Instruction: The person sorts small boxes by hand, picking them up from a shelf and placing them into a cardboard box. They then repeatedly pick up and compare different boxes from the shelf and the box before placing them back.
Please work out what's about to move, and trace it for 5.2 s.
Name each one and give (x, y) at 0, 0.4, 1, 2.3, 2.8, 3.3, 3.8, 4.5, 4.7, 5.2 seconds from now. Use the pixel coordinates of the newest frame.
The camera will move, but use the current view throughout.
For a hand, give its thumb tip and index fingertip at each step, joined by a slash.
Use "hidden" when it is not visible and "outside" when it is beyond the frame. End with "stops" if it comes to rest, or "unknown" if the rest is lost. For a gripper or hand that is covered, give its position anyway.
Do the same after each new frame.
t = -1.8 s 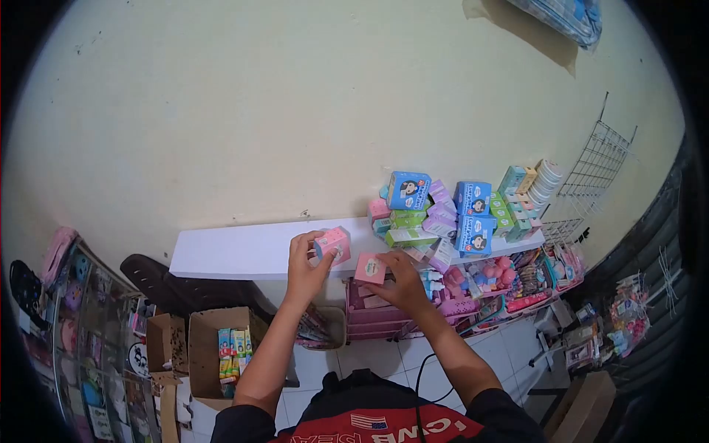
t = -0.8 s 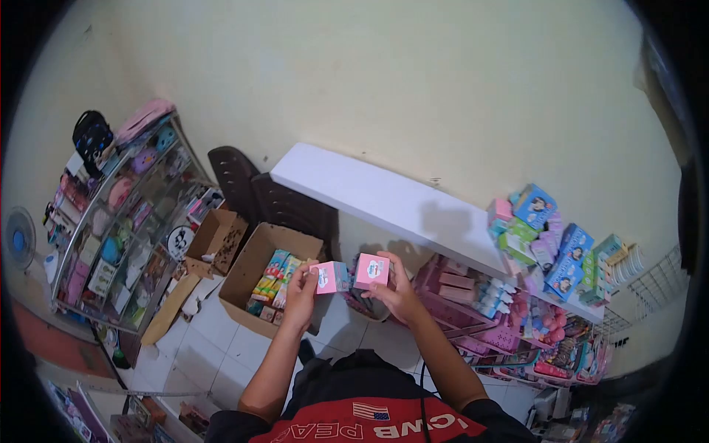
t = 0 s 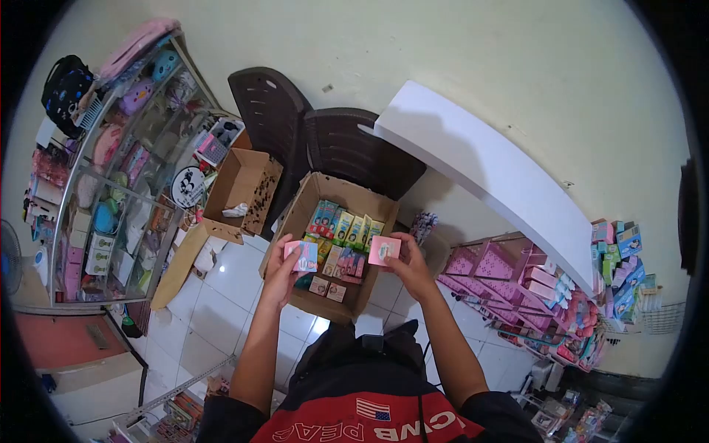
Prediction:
small pink box with blue side: (301, 256) (307, 249) (337, 228) hidden (338, 230) stops
small pink box with blue side: (384, 250) (355, 239) (353, 218) (343, 210) stops
left hand: (297, 249)/(292, 236) (314, 244)/(303, 236) (343, 231)/(329, 216) (341, 236)/(329, 220) (340, 237)/(329, 223) (362, 278)/(359, 265) (487, 312)/(488, 296) (607, 252)/(615, 241) (608, 244)/(613, 231) (609, 243)/(613, 228)
right hand: (385, 259)/(392, 237) (354, 241)/(360, 229) (353, 218)/(362, 213) (336, 209)/(347, 211) (353, 215)/(358, 214) (416, 267)/(414, 258) (559, 314)/(562, 303) (604, 325)/(615, 318) (605, 321)/(616, 315) (626, 294)/(635, 284)

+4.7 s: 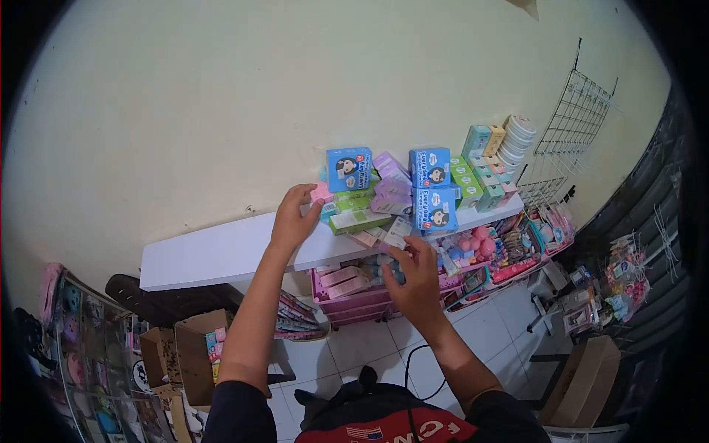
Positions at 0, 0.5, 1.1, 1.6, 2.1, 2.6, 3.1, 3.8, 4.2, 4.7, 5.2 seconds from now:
small pink carton: (322, 195) (321, 195) (315, 197) (293, 203) (215, 277) (180, 360) (193, 348) (211, 335) stops
blue Everyday compact powder box: (349, 169) (349, 169) (347, 169) (346, 163) (251, 282) (217, 337) (209, 338) (220, 335) (209, 347) (227, 369) (187, 360)
left hand: (321, 204)/(315, 188) (323, 201)/(317, 184) (313, 202)/(310, 186) (289, 209)/(286, 195) (209, 290)/(205, 277) (179, 367)/(174, 362) (192, 349)/(184, 346) (209, 338)/(201, 336) (209, 353)/(197, 342) (223, 372)/(222, 375) (194, 367)/(197, 364)
right hand: (389, 268)/(394, 249) (360, 226)/(357, 204) (354, 179)/(347, 148) (352, 173)/(356, 147) (253, 297)/(256, 265) (217, 343)/(218, 329) (206, 342)/(212, 330) (219, 338)/(225, 327) (213, 352)/(212, 340) (212, 358)/(212, 350) (214, 352)/(213, 345)

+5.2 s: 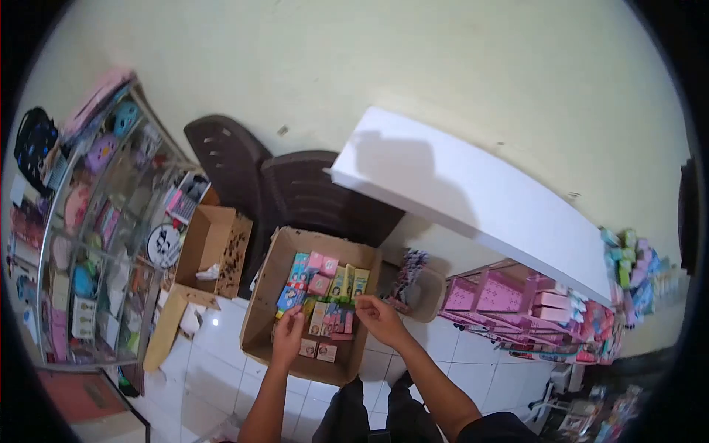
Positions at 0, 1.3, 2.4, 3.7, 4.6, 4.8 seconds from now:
blue Everyday compact powder box: (641, 298) (641, 298) (653, 293) (576, 330) (312, 343) (302, 321)
blue Everyday compact powder box: (649, 267) (649, 267) (649, 267) (621, 345) (351, 339) (331, 317)
left hand: (301, 315)/(302, 308) (647, 338)/(658, 322) (652, 317)/(670, 280) (599, 344)/(587, 318) (331, 357)/(288, 341) (313, 333)/(279, 317)
right hand: (358, 312)/(357, 299) (638, 315)/(638, 315) (647, 310)/(652, 304) (637, 335)/(641, 315) (352, 335)/(352, 315) (327, 311)/(332, 294)

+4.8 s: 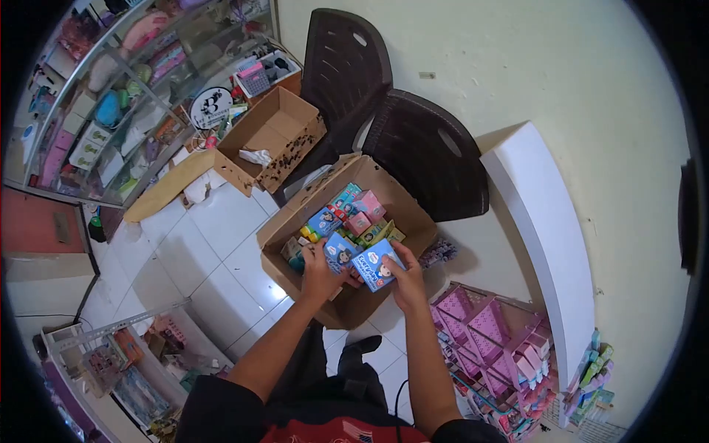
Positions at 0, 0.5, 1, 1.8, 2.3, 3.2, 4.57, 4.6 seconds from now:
blue Everyday compact powder box: (340, 253) (328, 217) hidden hidden hidden hidden hidden hidden
blue Everyday compact powder box: (379, 265) (353, 230) (327, 219) stops
blue Everyday compact powder box: (575, 406) (575, 406) (575, 406) (575, 406) (575, 406) (575, 406) (580, 421) (578, 423)
blue Everyday compact powder box: (585, 393) (585, 393) (585, 393) (585, 393) (585, 393) (585, 393) (600, 403) (601, 404)
left hand: (347, 269)/(325, 239) (335, 232)/(315, 212) (322, 245)/(310, 230) (361, 292)/(362, 279) (481, 398)/(488, 383) (581, 428)/(591, 424) (601, 406)/(608, 402) (602, 408)/(609, 403)
right hand: (384, 258)/(392, 244) (357, 221)/(366, 222) (331, 211)/(339, 213) (407, 303)/(408, 296) (512, 402)/(516, 394) (561, 425)/(571, 424) (575, 430)/(583, 427) (574, 431)/(581, 427)

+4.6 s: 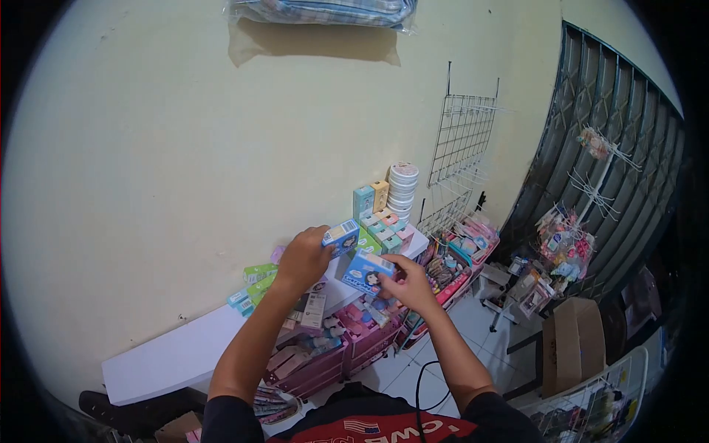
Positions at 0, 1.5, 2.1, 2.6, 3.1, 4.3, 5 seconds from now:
blue Everyday compact powder box: (369, 272) outside outside outside outside outside outside
blue Everyday compact powder box: (341, 238) outside outside outside outside hidden hidden
left hand: (331, 247)/(329, 231) outside outside outside outside outside outside
right hand: (382, 277)/(382, 258) outside outside outside outside outside outside

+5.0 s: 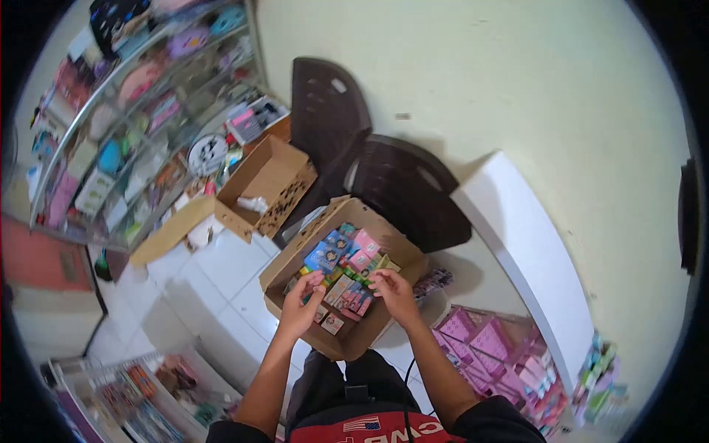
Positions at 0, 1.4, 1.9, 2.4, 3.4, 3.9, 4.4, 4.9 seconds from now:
blue Everyday compact powder box: hidden (615, 412) (617, 402) (611, 388) outside (464, 411) (355, 293) (327, 256)
left hand: (322, 288)/(320, 273) (563, 437)/(570, 429) (610, 402)/(619, 396) (607, 380)/(613, 375) (577, 431)/(590, 416) (433, 398)/(435, 386) (331, 314)/(326, 301) (314, 307)/(314, 297)
right hand: (377, 276)/(372, 272) outside/(569, 440) (609, 404)/(613, 400) (608, 388)/(615, 381) (584, 441)/(596, 428) (468, 398)/(475, 375) (359, 291)/(367, 278) (330, 257)/(344, 254)

